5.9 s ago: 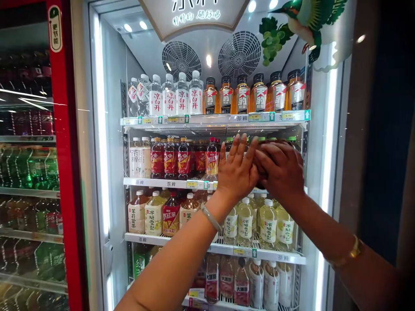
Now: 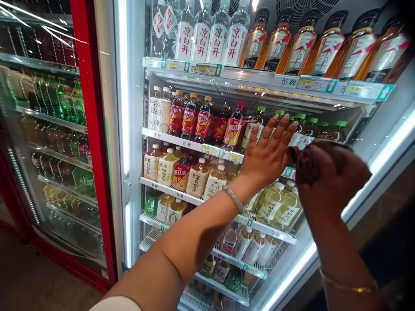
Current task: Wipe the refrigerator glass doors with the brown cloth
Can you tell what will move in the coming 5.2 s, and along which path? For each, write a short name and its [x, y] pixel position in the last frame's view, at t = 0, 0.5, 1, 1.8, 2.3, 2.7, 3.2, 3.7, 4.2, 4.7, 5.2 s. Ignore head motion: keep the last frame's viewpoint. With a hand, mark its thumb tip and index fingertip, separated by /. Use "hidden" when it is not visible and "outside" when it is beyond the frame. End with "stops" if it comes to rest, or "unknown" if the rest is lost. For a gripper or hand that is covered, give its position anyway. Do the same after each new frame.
brown cloth: [318, 161] [339, 128] [333, 160] [303, 217] [303, 197] [289, 203] [252, 216] [235, 210] [243, 191] [246, 176] [232, 171]
left hand: [287, 151]/[295, 124] [286, 153]/[294, 127] [276, 198]/[284, 176] [273, 205]/[283, 188] [269, 205]/[279, 190] [255, 203]/[265, 188] [231, 194]/[240, 182] [220, 196]/[228, 183] [217, 196]/[225, 184] [215, 196]/[224, 187] [206, 192]/[216, 183]
right hand: [296, 164]/[314, 146] [309, 134]/[330, 115] [312, 162]/[326, 144] [282, 216]/[295, 210] [281, 201]/[293, 190] [268, 204]/[276, 193] [244, 213]/[242, 203] [229, 212]/[227, 203] [230, 193]/[232, 185] [233, 182]/[235, 171] [220, 175]/[224, 165]

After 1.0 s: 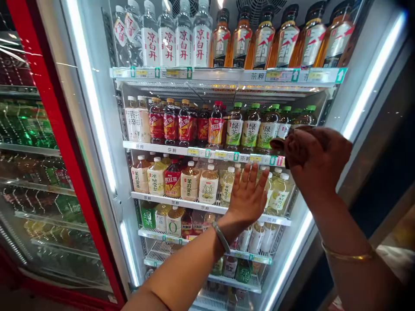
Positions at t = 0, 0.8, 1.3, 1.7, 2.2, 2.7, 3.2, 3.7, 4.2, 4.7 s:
brown cloth: [303, 145] [289, 202] [285, 184] [274, 192] [243, 210] [227, 207] [231, 188] [231, 173] [217, 171] [207, 174]
left hand: [263, 188]/[265, 167] [262, 196]/[267, 178] [259, 196]/[264, 180] [245, 197]/[251, 181] [221, 193]/[227, 179] [212, 197]/[216, 183] [209, 197]/[214, 185] [207, 198]/[214, 187] [197, 195]/[206, 185] [187, 197]/[193, 184]
right hand: [287, 150]/[295, 132] [271, 204]/[281, 196] [267, 190]/[275, 179] [256, 195]/[261, 184] [236, 208]/[233, 200] [222, 210]/[219, 202] [220, 192]/[220, 184] [220, 181]/[220, 170] [207, 177]/[209, 166] [197, 182]/[196, 171]

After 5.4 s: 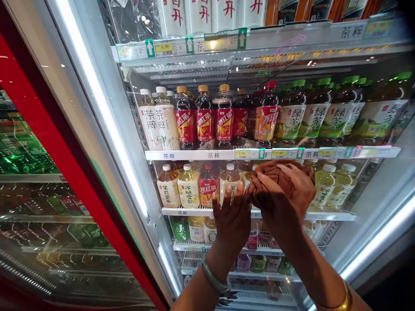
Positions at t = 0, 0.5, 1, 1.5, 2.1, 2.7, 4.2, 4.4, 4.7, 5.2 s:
brown cloth: [278, 181] [276, 180] [259, 202] [237, 212] [214, 223] [194, 215] [163, 206] [171, 231] [174, 223] [189, 234]
left hand: [244, 208]/[249, 192] [240, 211]/[247, 194] [230, 215]/[234, 198] [215, 216]/[212, 198] [187, 203]/[186, 185] [173, 212]/[172, 194] [160, 236]/[157, 222] unknown
right hand: [259, 193]/[259, 181] [256, 191]/[259, 177] [246, 211]/[241, 200] unknown

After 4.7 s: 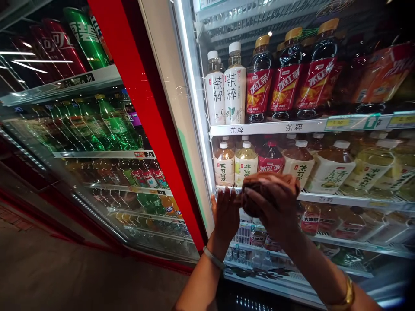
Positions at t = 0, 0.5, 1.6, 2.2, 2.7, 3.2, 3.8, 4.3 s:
brown cloth: [266, 193] [279, 206] [318, 210] [361, 202] [380, 221] [402, 221] [399, 223] outside
left hand: [235, 206]/[234, 194] [250, 207]/[250, 195] [279, 205]/[284, 192] [305, 209]/[312, 193] [326, 215]/[340, 198] [345, 215]/[363, 198] [357, 220]/[373, 200] [355, 221]/[383, 206]
right hand: [254, 200]/[247, 194] [270, 211]/[260, 207] [307, 215]/[302, 210] [341, 207]/[339, 202] [363, 221]/[361, 215] [388, 224]/[380, 219] [383, 225]/[384, 219] [404, 211]/[404, 206]

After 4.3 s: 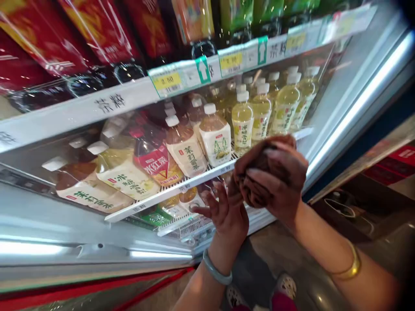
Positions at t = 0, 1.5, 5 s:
brown cloth: [263, 170] [313, 162] hidden
left hand: [232, 198]/[234, 185] [273, 178]/[280, 164] [284, 203]/[292, 197]
right hand: [252, 178]/[249, 175] [301, 167]/[304, 171] unknown

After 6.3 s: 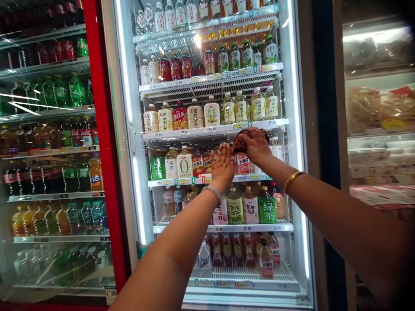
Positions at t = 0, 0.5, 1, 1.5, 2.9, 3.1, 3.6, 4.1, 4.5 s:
brown cloth: [248, 139] [237, 144] [230, 168] [216, 162] [189, 172] [186, 158] [182, 172] [175, 170] [166, 148]
left hand: [231, 162]/[229, 148] [220, 163]/[220, 148] [213, 169]/[211, 155] [202, 173]/[200, 158] [177, 177]/[178, 163] [176, 176]/[177, 163] [170, 179]/[171, 165] [165, 179]/[162, 165] [160, 178]/[159, 165]
right hand: [244, 145]/[239, 140] [232, 150]/[229, 143] [225, 173]/[219, 167] [211, 166]/[206, 162] [184, 176]/[178, 174] [182, 161]/[176, 159] [177, 174]/[171, 173] [169, 174]/[164, 172] [160, 152]/[160, 148]

